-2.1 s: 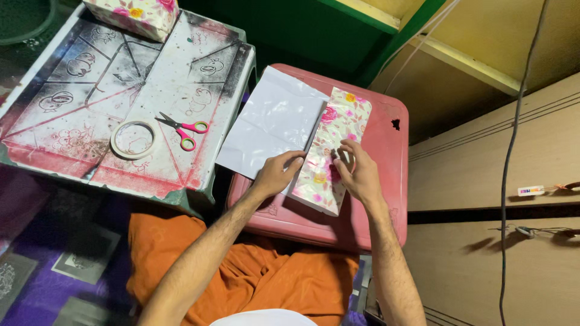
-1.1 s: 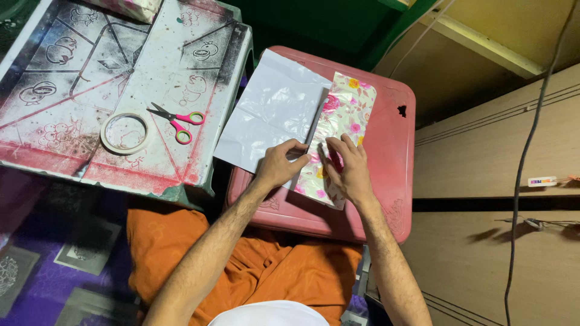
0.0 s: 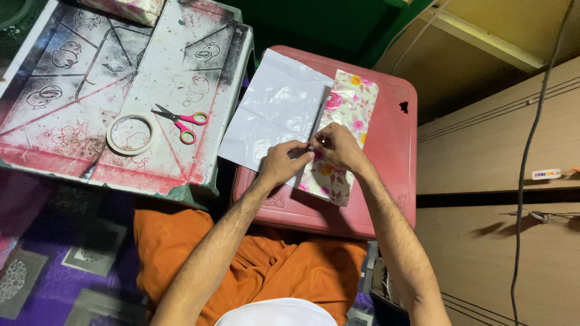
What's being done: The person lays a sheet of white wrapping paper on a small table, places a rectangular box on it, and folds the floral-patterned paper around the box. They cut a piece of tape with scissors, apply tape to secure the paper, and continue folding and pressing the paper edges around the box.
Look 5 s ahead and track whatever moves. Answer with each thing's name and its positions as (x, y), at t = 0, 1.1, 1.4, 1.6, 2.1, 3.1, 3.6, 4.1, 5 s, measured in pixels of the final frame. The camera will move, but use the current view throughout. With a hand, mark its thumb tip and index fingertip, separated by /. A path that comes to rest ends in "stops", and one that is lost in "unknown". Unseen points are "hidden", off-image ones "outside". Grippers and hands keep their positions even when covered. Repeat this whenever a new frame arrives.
left hand: (312, 156)/(307, 147) (312, 157)/(307, 148) (313, 156)/(307, 143) (313, 158)/(309, 144) (312, 157)/(308, 148) (309, 158)/(307, 152) (310, 127)/(310, 119) (317, 126)/(319, 113) (321, 129)/(321, 114)
right hand: (313, 145)/(315, 144) (311, 144)/(316, 131) (312, 145)/(322, 139) (312, 144)/(323, 140) (312, 143)/(321, 140) (312, 143)/(320, 140) (359, 132)/(363, 124) (353, 138)/(371, 123) (352, 139)/(379, 122)

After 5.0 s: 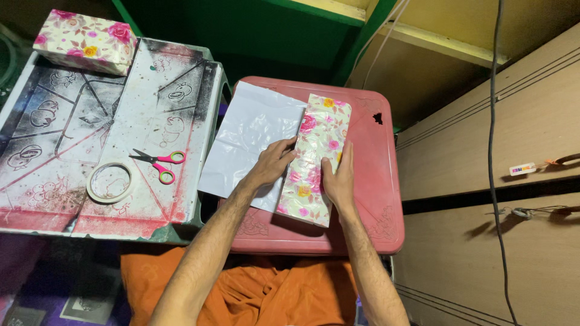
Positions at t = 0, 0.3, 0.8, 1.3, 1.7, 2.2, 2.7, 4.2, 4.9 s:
floral wrapping paper with white back: (287, 152) (286, 153) (285, 156) (283, 157) (285, 154) (297, 156) (307, 161) (300, 156) (309, 161)
left hand: (295, 153)/(294, 138) (294, 154)/(294, 138) (282, 150)/(278, 135) (236, 134)/(214, 111) (243, 122)/(236, 123) (293, 122)/(286, 122) (315, 128)/(310, 127) (301, 104)/(297, 120) (318, 115)/(315, 130)
right hand: (325, 159)/(349, 139) (308, 157)/(313, 137) (300, 163)/(297, 143) (300, 164)/(297, 145) (301, 163)/(299, 145) (303, 163)/(300, 143) (303, 162)/(307, 143) (308, 157)/(308, 135) (306, 160)/(308, 144)

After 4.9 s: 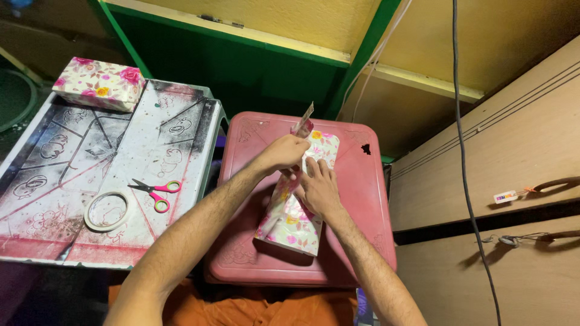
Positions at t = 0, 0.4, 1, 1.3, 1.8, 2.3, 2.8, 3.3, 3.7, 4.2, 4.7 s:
left hand: (306, 144)/(303, 159) (286, 168)/(279, 169) (278, 177)/(271, 184) (278, 172)/(271, 179) (302, 184)/(300, 187) (304, 186)/(300, 191) (308, 187)/(305, 192) (298, 169)/(300, 177) (291, 184)/(289, 179) (291, 181)/(285, 177) (287, 183)/(285, 177)
right hand: (297, 188)/(299, 172) (295, 185)/(303, 172) (293, 200)/(296, 184) (290, 206)/(294, 185) (294, 209)/(299, 189) (302, 212)/(301, 193) (302, 209)/(302, 184) (306, 202)/(302, 185) (313, 194)/(306, 183) (303, 126)/(294, 113) (290, 131)/(291, 125)

